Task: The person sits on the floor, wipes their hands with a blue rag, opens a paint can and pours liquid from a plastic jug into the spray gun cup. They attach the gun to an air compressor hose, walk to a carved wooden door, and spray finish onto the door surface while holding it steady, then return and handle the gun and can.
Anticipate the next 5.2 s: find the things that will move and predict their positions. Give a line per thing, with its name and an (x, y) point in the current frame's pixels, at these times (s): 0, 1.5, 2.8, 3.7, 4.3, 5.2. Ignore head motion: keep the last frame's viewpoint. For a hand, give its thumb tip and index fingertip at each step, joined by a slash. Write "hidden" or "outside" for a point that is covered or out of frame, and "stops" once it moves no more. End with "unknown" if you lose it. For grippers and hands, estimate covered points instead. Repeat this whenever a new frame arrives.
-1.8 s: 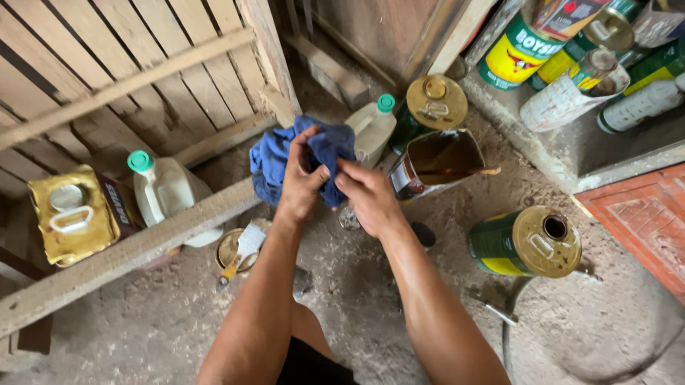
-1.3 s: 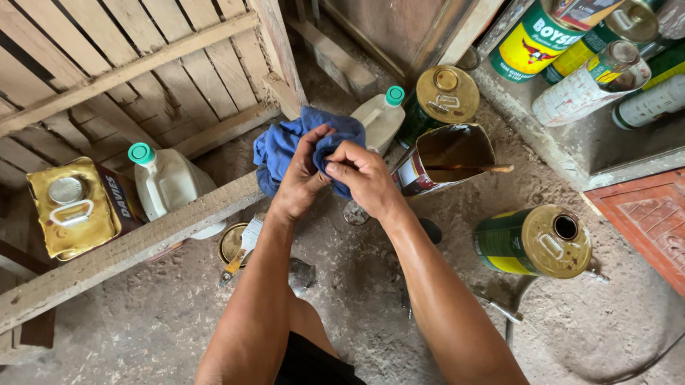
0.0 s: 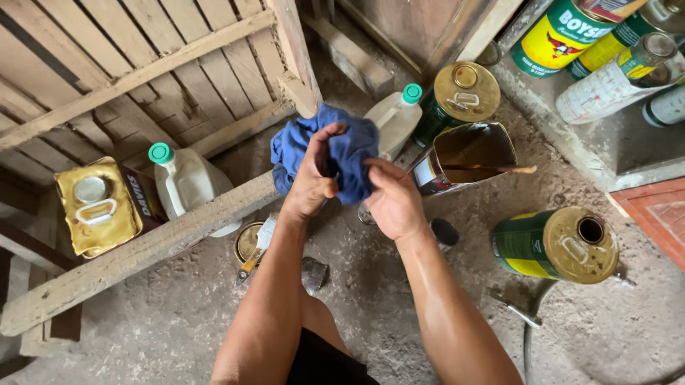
green and yellow can with gold top: (557, 245) (566, 243) (566, 252) (543, 255) stops
spray gun with metal cup: (442, 235) (414, 250) (434, 233) (470, 101) (472, 106) (459, 120)
left hand: (336, 197)/(338, 125) (422, 263)/(401, 258) (418, 243)/(409, 229) (455, 121)/(464, 77) (455, 124)/(470, 84) (448, 137)/(466, 104)
right hand: (373, 170)/(360, 166) (545, 240)/(552, 229) (532, 271)/(562, 246) (480, 269)/(497, 247) stops

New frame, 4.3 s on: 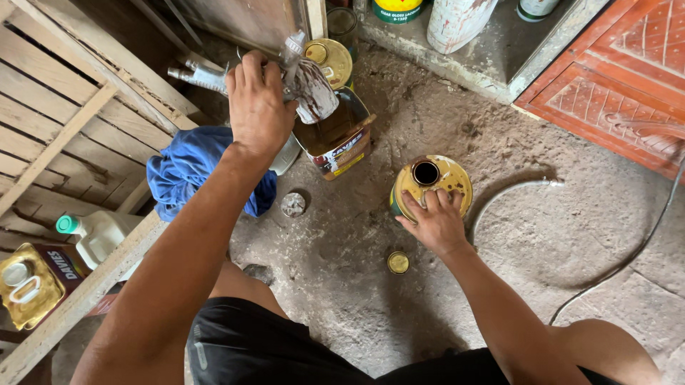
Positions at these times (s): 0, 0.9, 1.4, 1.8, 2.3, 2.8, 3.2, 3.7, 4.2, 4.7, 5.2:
green and yellow can with gold top: (430, 189) (431, 189) (431, 190) (431, 190) (432, 192) (435, 187) (446, 211) (465, 220) (465, 215) (450, 216) (448, 211)
spray gun with metal cup: (289, 86) (294, 101) (277, 108) (285, 126) (289, 155) (329, 202) (367, 211) (397, 214) stops
left hand: (294, 106)/(276, 69) (300, 118)/(291, 85) (289, 122)/(263, 102) (280, 145)/(264, 136) (284, 175)/(282, 166) (323, 218)/(329, 224) (355, 224)/(355, 233) (379, 225)/(378, 234) (381, 225)/(381, 236) stops
right hand: (399, 221)/(404, 195) (401, 221)/(407, 195) (402, 221)/(408, 194) (401, 222)/(407, 195) (401, 218)/(408, 192) (411, 207)/(418, 176) (446, 261)/(430, 224) (472, 291)/(446, 248) (476, 288)/(450, 245) (459, 287)/(434, 243) (458, 284)/(432, 238)

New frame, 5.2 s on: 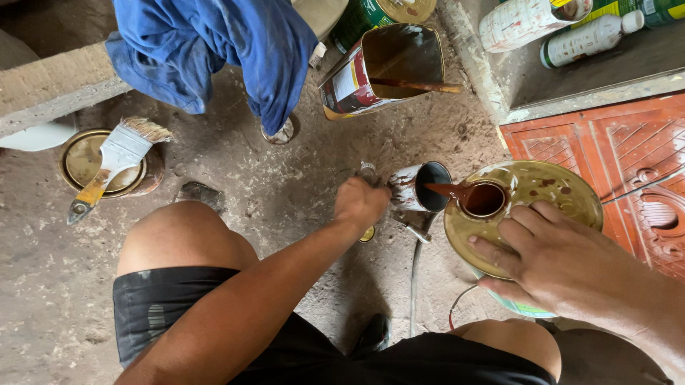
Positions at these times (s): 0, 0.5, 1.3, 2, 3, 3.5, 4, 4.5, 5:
green and yellow can with gold top: (521, 228) (521, 227) (498, 211) (444, 143) stops
spray gun with metal cup: (401, 189) (398, 187) (391, 173) (368, 152) (372, 166) (361, 152) (344, 141) (302, 149) (285, 162)
small gold can cap: (367, 233) (367, 233) (367, 233) (367, 233) (441, 186) (461, 153) (458, 124) stops
round paint-stained cup lid: (279, 129) (279, 129) (279, 129) (279, 129) (279, 129) (279, 129) (279, 129) (310, 141) (349, 156)
left hand: (385, 193)/(370, 198) (381, 191)/(368, 198) (370, 178)/(357, 188) (349, 169)/(338, 172) (357, 174)/(347, 177) (344, 166)/(336, 172) (327, 164)/(326, 166) (288, 174)/(290, 180) (274, 189)/(278, 191)
right hand: (491, 291)/(471, 238) (489, 288)/(469, 239) (476, 268)/(475, 223) (410, 150)/(440, 129) (424, 195)/(451, 172) (441, 154)/(466, 146) (420, 224)/(436, 210) (325, 177)/(333, 151) (302, 150)/(307, 120)

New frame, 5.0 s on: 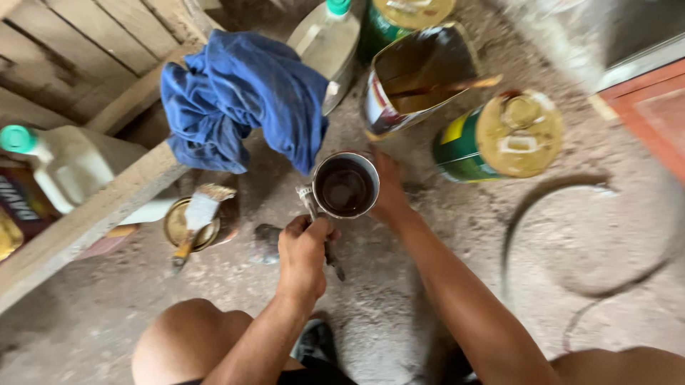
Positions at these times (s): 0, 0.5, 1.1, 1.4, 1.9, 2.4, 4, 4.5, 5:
spray gun with metal cup: (332, 195) (403, 195) (445, 204) (448, 202) (434, 209) (454, 210) hidden hidden hidden
round paint-stained cup lid: (385, 179) (435, 193) (508, 217) (523, 215) (524, 205) (480, 204) hidden hidden hidden
left hand: (324, 222)/(331, 223) (405, 212)/(403, 208) (444, 225)/(442, 223) (447, 222)/(444, 221) (440, 215)/(445, 214) (448, 224)/(446, 224) unknown
right hand: (353, 177)/(350, 149) (417, 213)/(420, 170) (462, 231)/(493, 192) (479, 227)/(503, 195) (469, 222)/(489, 192) (539, 247)/(577, 198) unknown

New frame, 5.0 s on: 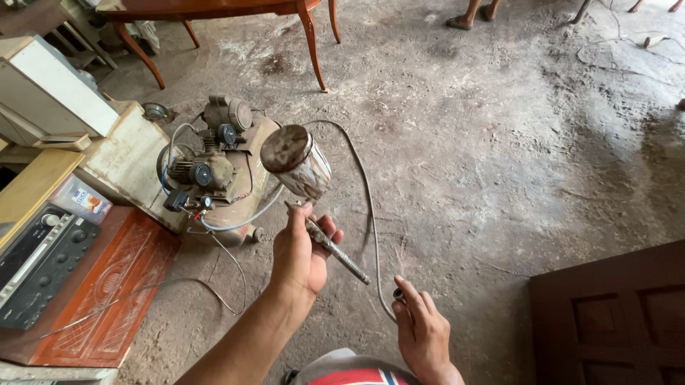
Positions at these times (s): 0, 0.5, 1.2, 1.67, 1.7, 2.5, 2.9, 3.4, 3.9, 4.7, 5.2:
spray gun with metal cup: (302, 192) (324, 193) (332, 212) (323, 221) (322, 221) (304, 227) (267, 210) (295, 200) (303, 201) (308, 214) (162, 255)
round paint-stained cup lid: (286, 149) (305, 148) (315, 176) (301, 184) (300, 184) (275, 197) (231, 178) (262, 162) (272, 167) (283, 184) (124, 243)
gray air hose with metal coupler: (374, 225) (386, 214) (371, 210) (371, 208) (371, 210) (371, 201) (360, 195) (367, 191) (369, 193) (353, 185) (323, 180)
left hand: (306, 206)/(311, 218) (327, 210)/(331, 221) (336, 231)/(343, 238) (326, 238)/(336, 245) (324, 237)/(335, 244) (303, 242)/(317, 249) (272, 221)/(287, 229) (293, 212)/(304, 221) (301, 215)/(313, 224) (307, 230)/(316, 235) (177, 261)/(184, 262)
right hand: (395, 305)/(401, 278) (392, 302)/(401, 278) (392, 307)/(399, 293) (388, 302)/(395, 289) (387, 301)/(395, 287) (362, 297)/(369, 277) (375, 288)/(377, 272) (374, 278)/(378, 259) (367, 281)/(380, 264) (365, 278)/(367, 272) (318, 266)/(319, 259)

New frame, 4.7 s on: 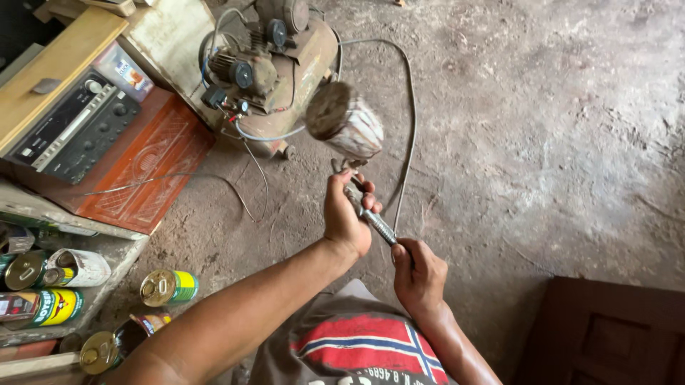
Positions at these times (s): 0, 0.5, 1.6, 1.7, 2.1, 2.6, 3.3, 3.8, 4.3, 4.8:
spray gun with metal cup: (349, 155) (183, 157) (197, 168) (197, 161) (215, 134) (238, 134) (259, 148) (310, 132) (368, 119) (377, 149)
round paint-stained cup lid: (329, 110) (145, 133) (189, 162) (188, 156) (192, 124) (218, 120) (234, 135) (319, 118) (382, 103) hidden
gray air hose with metal coupler: (413, 134) (376, 115) (328, 108) (326, 111) (327, 110) (334, 104) (359, 111) (367, 97) (330, 118) (331, 137)
left hand: (344, 174)/(352, 182) (198, 167)/(205, 169) (200, 170)/(202, 171) (200, 164)/(203, 164) (218, 139)/(224, 141) (239, 139)/(245, 142) (257, 154)/(264, 157) (306, 131)/(310, 140) (268, 126)/(260, 133) (258, 131)/(257, 136)
right hand: (394, 246)/(398, 240) (344, 210)/(348, 203) (279, 143)/(280, 133) (278, 141)/(284, 132) (275, 171)/(274, 162) (281, 163)/(279, 147) (296, 172)/(297, 165) (307, 162)/(314, 150) (351, 131)/(361, 124) (376, 137)/(384, 153)

